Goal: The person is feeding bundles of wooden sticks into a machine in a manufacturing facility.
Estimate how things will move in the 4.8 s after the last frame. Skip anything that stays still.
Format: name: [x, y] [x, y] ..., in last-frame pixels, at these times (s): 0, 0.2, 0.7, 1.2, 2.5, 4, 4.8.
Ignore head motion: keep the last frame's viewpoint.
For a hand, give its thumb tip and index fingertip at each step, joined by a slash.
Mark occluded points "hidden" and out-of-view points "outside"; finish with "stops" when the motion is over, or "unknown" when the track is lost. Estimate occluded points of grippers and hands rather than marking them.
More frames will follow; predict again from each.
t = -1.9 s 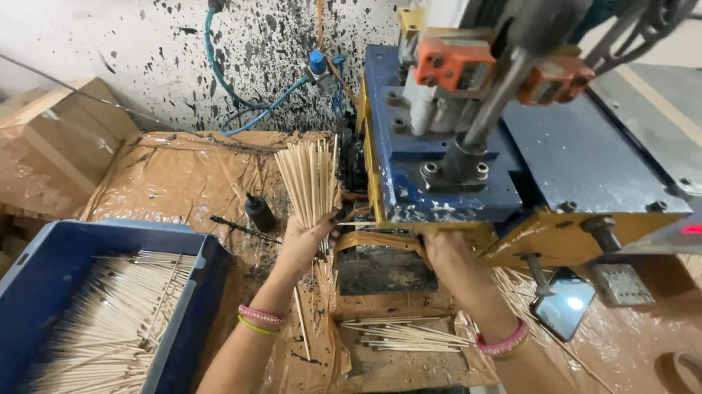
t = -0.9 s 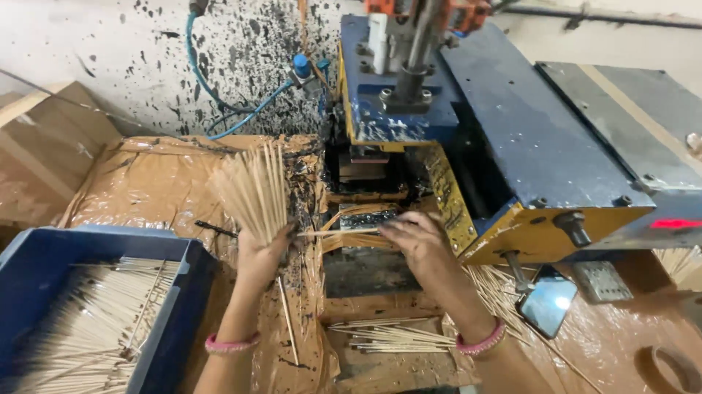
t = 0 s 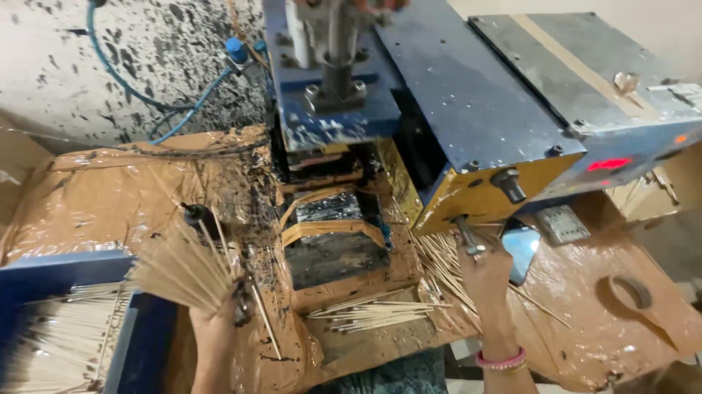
bundle of wooden sticks: [189, 274] [233, 290] [219, 186] [244, 189] [250, 178] [242, 186] [246, 324]
wooden stick: hidden [306, 271] [309, 210] [326, 211] hidden hidden hidden
left hand: [236, 287]/[235, 279] [271, 312]/[276, 300] [261, 219]/[262, 210] [276, 222]/[278, 211] [277, 209]/[284, 203] [273, 215]/[277, 206] [272, 332]/[270, 317]
right hand: [461, 247]/[463, 235] [427, 270]/[424, 253] [374, 217]/[353, 202] [387, 222]/[387, 222] [381, 218]/[372, 208] [382, 220]/[368, 205] [403, 286]/[398, 260]

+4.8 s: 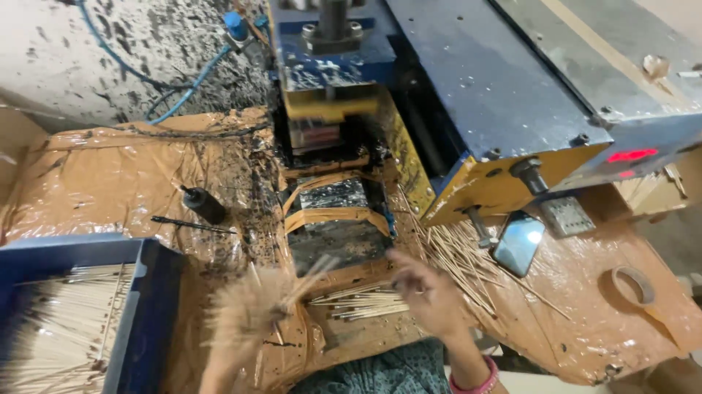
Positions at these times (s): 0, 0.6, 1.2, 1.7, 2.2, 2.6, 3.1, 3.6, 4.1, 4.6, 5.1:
bundle of wooden sticks: [247, 312] [244, 166] [215, 212] [290, 244] [244, 167] [218, 201] [331, 269] [247, 165] [207, 229] [308, 293] [227, 170]
wooden stick: [307, 282] [323, 197] [350, 206] hidden hidden hidden hidden hidden hidden hidden hidden
wooden stick: hidden hidden hidden [349, 261] [325, 196] [333, 207] hidden hidden hidden hidden hidden
wooden stick: hidden hidden hidden hidden hidden hidden [369, 277] [323, 198] [329, 208] hidden hidden
wooden stick: hidden hidden hidden hidden hidden hidden hidden hidden hidden [348, 286] [317, 202]
left hand: [272, 320]/[271, 306] [280, 205]/[284, 195] [254, 239]/[255, 230] [294, 282]/[299, 268] [278, 206]/[282, 192] [262, 232]/[260, 214] [304, 298]/[314, 282] [275, 205]/[278, 196] [237, 255]/[240, 248] [279, 321]/[281, 311] [268, 208]/[272, 198]
right hand: [406, 279]/[401, 253] [378, 203]/[362, 184] [417, 222]/[408, 208] [400, 249]/[392, 239] [385, 208]/[372, 192] [407, 219]/[393, 201] [407, 271]/[399, 253] [379, 203]/[358, 188] [403, 221]/[398, 214] [409, 287]/[397, 259] [377, 205]/[354, 190]

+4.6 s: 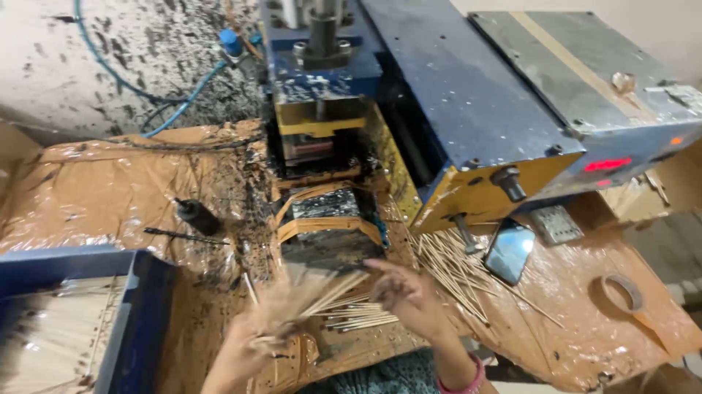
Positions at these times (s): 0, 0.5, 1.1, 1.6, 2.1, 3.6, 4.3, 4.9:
bundle of wooden sticks: [298, 300] [217, 179] [205, 209] [309, 276] [230, 178] [236, 178] [156, 311] [195, 204]
wooden stick: [338, 292] [305, 209] [332, 219] hidden hidden hidden hidden hidden
wooden stick: hidden hidden hidden [345, 288] [313, 208] hidden hidden hidden
left hand: [268, 329]/[270, 318] [258, 215]/[262, 205] [242, 240]/[243, 229] [292, 305]/[296, 284] [262, 208]/[266, 204] [263, 211]/[270, 203] [192, 324]/[187, 315] [235, 238]/[240, 238]
right hand: [397, 292]/[384, 264] [364, 211]/[342, 197] [402, 233]/[389, 212] [386, 270]/[377, 255] [369, 212]/[352, 199] [364, 211]/[344, 193] [447, 246]/[446, 235] [355, 231]/[341, 223]

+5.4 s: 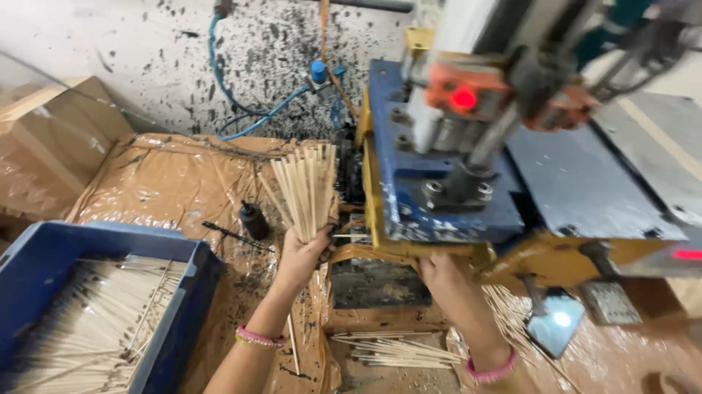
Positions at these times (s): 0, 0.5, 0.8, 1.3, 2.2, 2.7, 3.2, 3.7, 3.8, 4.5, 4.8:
bundle of wooden sticks: [307, 194] [236, 297] [348, 307] [304, 198] [346, 309] [300, 192] [273, 248] [290, 336] [341, 330] [299, 193] [266, 224]
wooden stick: hidden [290, 279] [394, 320] [372, 237] hidden hidden hidden hidden hidden hidden hidden
wooden stick: hidden hidden hidden hidden [395, 312] [368, 235] [371, 234] hidden hidden hidden hidden
wooden stick: hidden hidden hidden hidden hidden hidden hidden [348, 311] [381, 322] [355, 236] [418, 255]
left hand: [325, 232]/[331, 225] [269, 312]/[268, 303] [329, 327]/[335, 316] [327, 232]/[333, 226] [331, 330]/[338, 322] [322, 232]/[326, 228] [288, 273]/[291, 264] [296, 337]/[300, 332] [318, 334]/[319, 328] [325, 231]/[331, 227] [287, 264]/[294, 264]
right hand: [425, 259]/[423, 250] [508, 316]/[512, 309] [433, 321]/[427, 303] [430, 254]/[416, 235] [452, 322]/[446, 306] [426, 249]/[406, 231] [438, 271]/[437, 257] [447, 332]/[438, 304] [420, 326]/[415, 303] [429, 261]/[420, 244] [467, 284]/[463, 274]

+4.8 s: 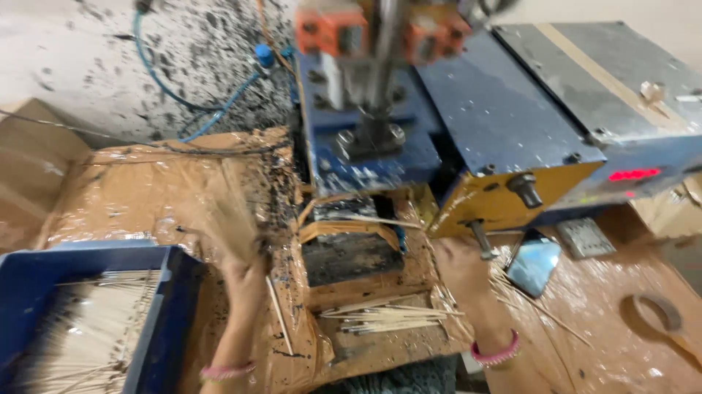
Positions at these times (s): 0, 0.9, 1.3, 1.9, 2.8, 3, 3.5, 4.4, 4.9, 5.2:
bundle of wooden sticks: [230, 217] [262, 179] [254, 187] [317, 269] [261, 187] [234, 218] [326, 272] [260, 189] [288, 271] [240, 216]
wooden stick: hidden hidden hidden [366, 273] [319, 215] [391, 227] hidden hidden hidden hidden
wooden stick: hidden hidden hidden hidden hidden hidden [369, 273] [334, 213] hidden hidden
wooden stick: hidden hidden hidden hidden hidden hidden hidden hidden [344, 261] [338, 239]
left hand: [259, 252]/[266, 251] [288, 215]/[294, 215] [283, 220]/[291, 227] [301, 296]/[311, 286] [287, 220]/[297, 214] [257, 256]/[259, 249] [313, 290]/[313, 291] [286, 222]/[290, 227] [296, 285]/[298, 281] [276, 246]/[281, 241]
right hand: [433, 241]/[428, 232] [391, 215]/[370, 201] [390, 220]/[387, 217] [424, 281]/[417, 269] [400, 229]/[397, 219] [438, 251]/[432, 233] [405, 274]/[397, 255] [405, 239]/[396, 219] [437, 281]/[435, 258] [389, 240]/[383, 228]

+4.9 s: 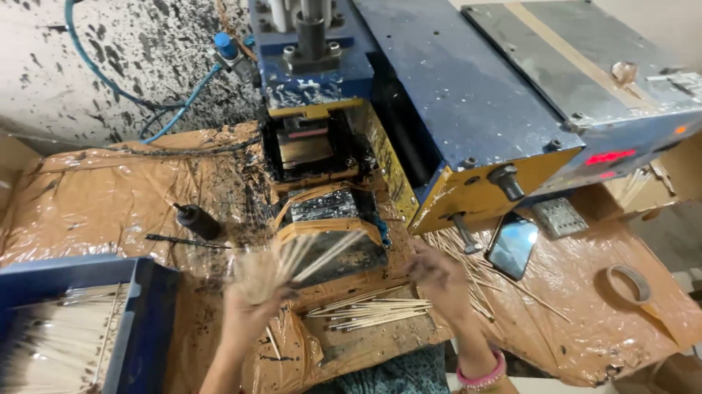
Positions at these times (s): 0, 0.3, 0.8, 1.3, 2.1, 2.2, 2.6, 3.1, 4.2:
bundle of wooden sticks: [269, 271] [212, 218] [238, 180] [191, 305] [242, 181] [242, 182] [212, 213] [302, 284] [222, 281]
wooden stick: [327, 256] [319, 235] [301, 213] hidden hidden hidden hidden hidden hidden
wooden stick: hidden hidden hidden hidden hidden hidden hidden [339, 279] [344, 228]
left hand: [278, 285]/[280, 280] [253, 247]/[258, 241] [271, 212]/[278, 208] [216, 318]/[216, 304] [268, 216]/[275, 208] [273, 217]/[280, 207] [247, 250]/[254, 254] [301, 307]/[307, 301] [228, 294]/[231, 283]
right hand: [421, 269]/[418, 247] [371, 232]/[364, 220] [379, 225]/[373, 213] [454, 245]/[449, 231] [368, 215]/[348, 199] [373, 217]/[357, 199] [395, 229]/[385, 217] [401, 286]/[391, 257] [410, 238]/[402, 226]

